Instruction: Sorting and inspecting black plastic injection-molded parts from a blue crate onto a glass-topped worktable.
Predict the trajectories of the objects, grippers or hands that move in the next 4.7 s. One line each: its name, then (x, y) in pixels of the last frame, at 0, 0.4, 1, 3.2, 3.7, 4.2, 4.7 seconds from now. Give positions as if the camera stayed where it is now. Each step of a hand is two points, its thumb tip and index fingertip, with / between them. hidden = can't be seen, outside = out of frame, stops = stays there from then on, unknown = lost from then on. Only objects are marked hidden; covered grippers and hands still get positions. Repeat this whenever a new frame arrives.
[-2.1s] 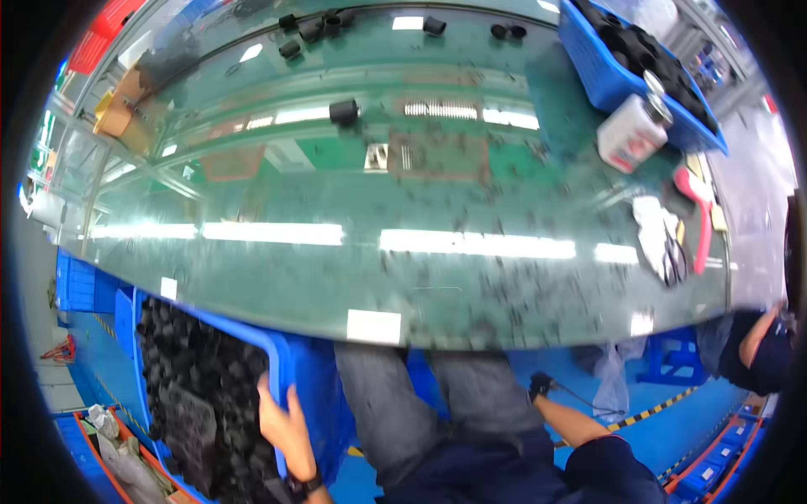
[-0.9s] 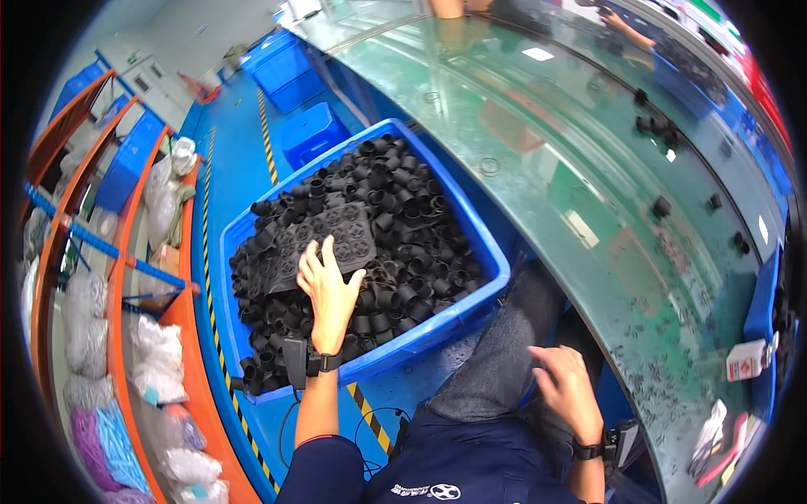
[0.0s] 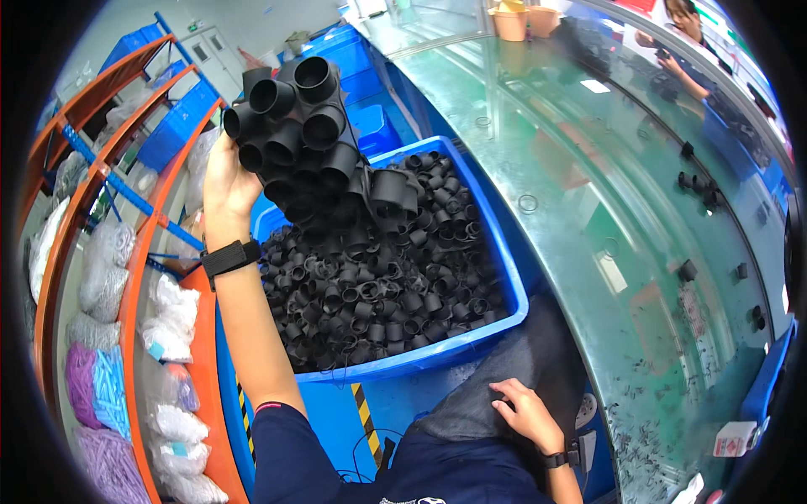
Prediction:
black molded sheet of cups: (303, 151) (543, 116) (694, 264) stops
left hand: (232, 115)/(263, 106) (476, 33)/(519, 39) (619, 214)/(619, 196) (337, 316)/(307, 286) (293, 352)/(263, 337) (310, 321)/(295, 318) (337, 296)/(319, 298)

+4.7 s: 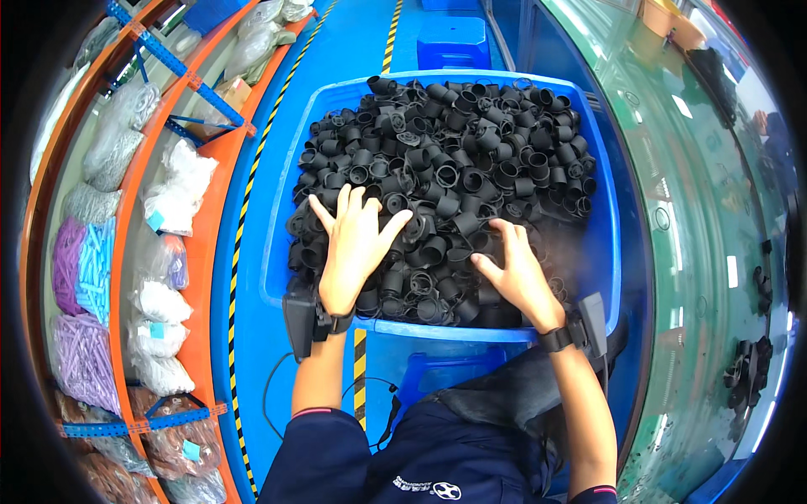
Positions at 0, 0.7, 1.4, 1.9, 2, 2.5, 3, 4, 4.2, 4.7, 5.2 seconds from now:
handful of black plastic cups: hidden (453, 245) (472, 249) (493, 260) (494, 262) (496, 258) (511, 239) (715, 229) (768, 306) (738, 386) (731, 387)
left hand: (406, 221)/(378, 214) (436, 277)/(438, 214) (459, 278)/(470, 216) (478, 302)/(495, 233) (477, 306)/(495, 235) (486, 306)/(503, 232) (506, 275)/(516, 212) (722, 283)/(739, 194) (756, 334)/(782, 273) (718, 362)/(742, 315) (714, 364)/(742, 329)
right hand: (475, 261)/(493, 221) (463, 277)/(470, 224) (474, 276)/(489, 231) (487, 295)/(507, 238) (487, 296)/(507, 238) (486, 291)/(505, 235) (503, 260)/(515, 217) (720, 246)/(719, 206) (763, 309)/(767, 283) (739, 396)/(752, 402) (739, 413)/(732, 423)

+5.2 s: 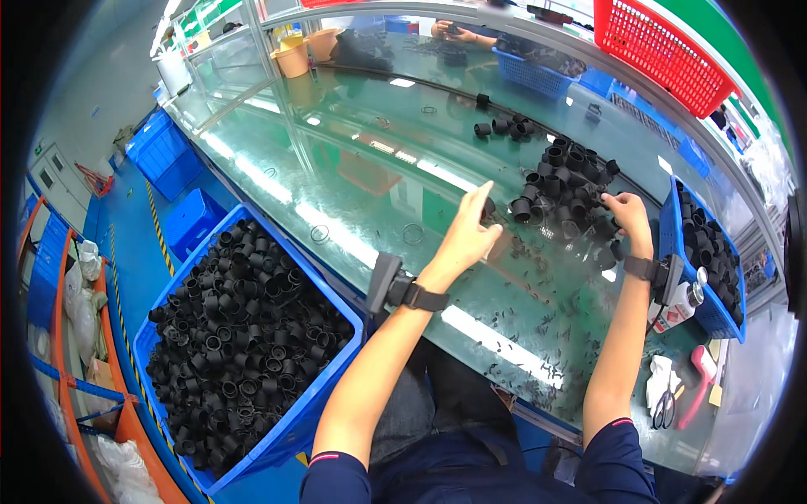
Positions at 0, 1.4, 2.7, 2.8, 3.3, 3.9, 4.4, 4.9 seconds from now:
bunch of thin black scrap rings: hidden hidden (256, 317) (255, 318) hidden hidden (274, 337) (299, 331)
left hand: (497, 231)/(488, 182) (311, 303)/(306, 298) (241, 312)/(247, 302) (245, 311)/(251, 300) (300, 375)/(291, 344) (303, 360)/(299, 346) (275, 343)/(278, 339) (303, 342)/(306, 333)
right hand: (602, 198)/(611, 208) (324, 358)/(336, 355) (307, 353)/(296, 320) (303, 356)/(292, 325) (312, 347)/(312, 340) (316, 357)/(317, 349) (314, 349)/(308, 336) (310, 335)/(304, 322)

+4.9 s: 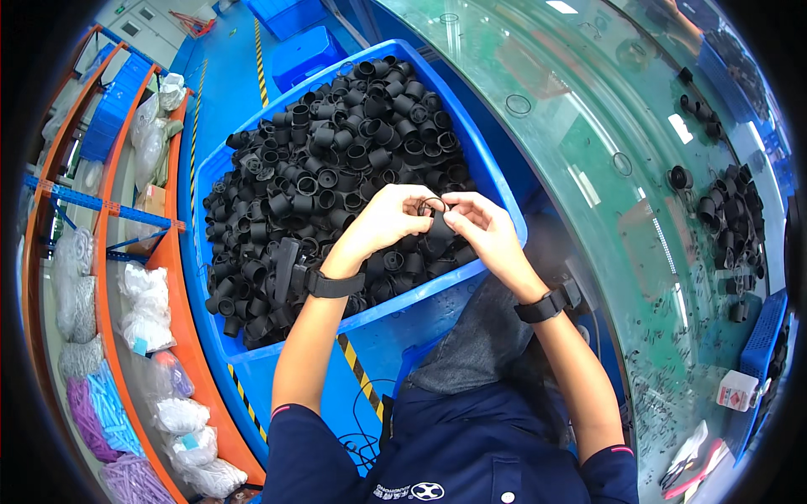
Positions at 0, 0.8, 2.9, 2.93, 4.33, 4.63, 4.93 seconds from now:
bunch of thin black scrap rings: (432, 208) (462, 216) (398, 144) (399, 138) (446, 172) (453, 202) (462, 208)
left hand: (433, 223)/(439, 214) (399, 215)/(409, 203) (384, 144)/(396, 141) (386, 147)/(395, 138) (361, 181)/(381, 175) (362, 219)/(374, 201) (367, 214)/(369, 205)
right hand: (447, 218)/(443, 199) (454, 220)/(464, 199) (414, 153)/(425, 155) (415, 152)/(424, 153) (450, 163)/(429, 166) (451, 191)/(434, 196) (464, 197)/(448, 198)

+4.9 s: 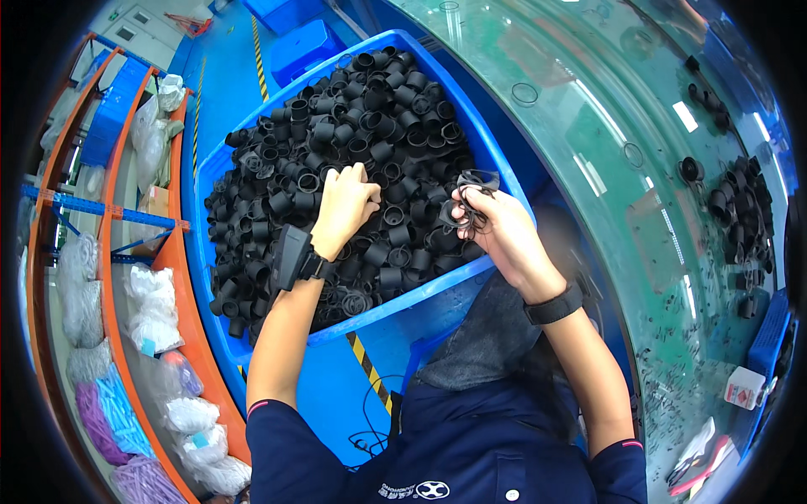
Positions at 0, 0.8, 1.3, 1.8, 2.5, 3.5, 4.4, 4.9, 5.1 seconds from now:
bunch of thin black scrap rings: (469, 202) (456, 207) (477, 208) (468, 210) (496, 221) outside hidden hidden hidden
clear plastic bag: hidden hidden hidden hidden hidden (557, 496) (527, 468) (546, 482) (546, 480)
left hand: (372, 209)/(374, 199) (431, 213)/(432, 209) (379, 208)/(373, 206) (333, 194)/(324, 191) (454, 230)/(452, 217) (608, 239)/(610, 237) (638, 300)/(633, 294) (635, 297)/(631, 292) (631, 295)/(628, 291)
right hand: (471, 190)/(454, 192) (446, 203)/(440, 201) (470, 199)/(463, 204) (453, 207)/(446, 208) (482, 219)/(479, 225) outside (531, 481)/(532, 481) (552, 500)/(552, 503) (555, 500)/(551, 501)

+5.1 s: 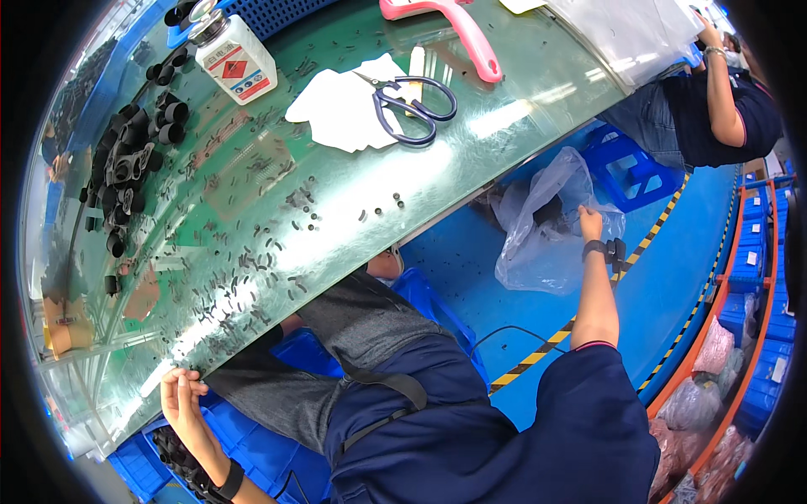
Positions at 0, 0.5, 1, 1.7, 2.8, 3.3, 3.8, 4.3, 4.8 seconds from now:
clear plastic bag: (552, 224) (561, 250) (357, 361) stops
handful of black plastic cups: hidden hidden hidden hidden (262, 418) (251, 425) (231, 447) (183, 456) (82, 296)
left hand: (179, 375)/(183, 370) (185, 377)/(188, 371) (180, 404)/(190, 403) (255, 442)/(216, 443) (263, 442)/(238, 438) (251, 447)/(237, 444) (224, 461)/(214, 460) (234, 462)/(220, 457) (273, 443)/(251, 437)
right hand: (581, 207)/(584, 208) (584, 208)/(585, 209) (501, 249)/(503, 251) (213, 453)/(193, 447) (265, 419)/(247, 423) (254, 430)/(241, 433) (237, 456)/(219, 452) (185, 479)/(172, 469) (83, 323)/(72, 294)

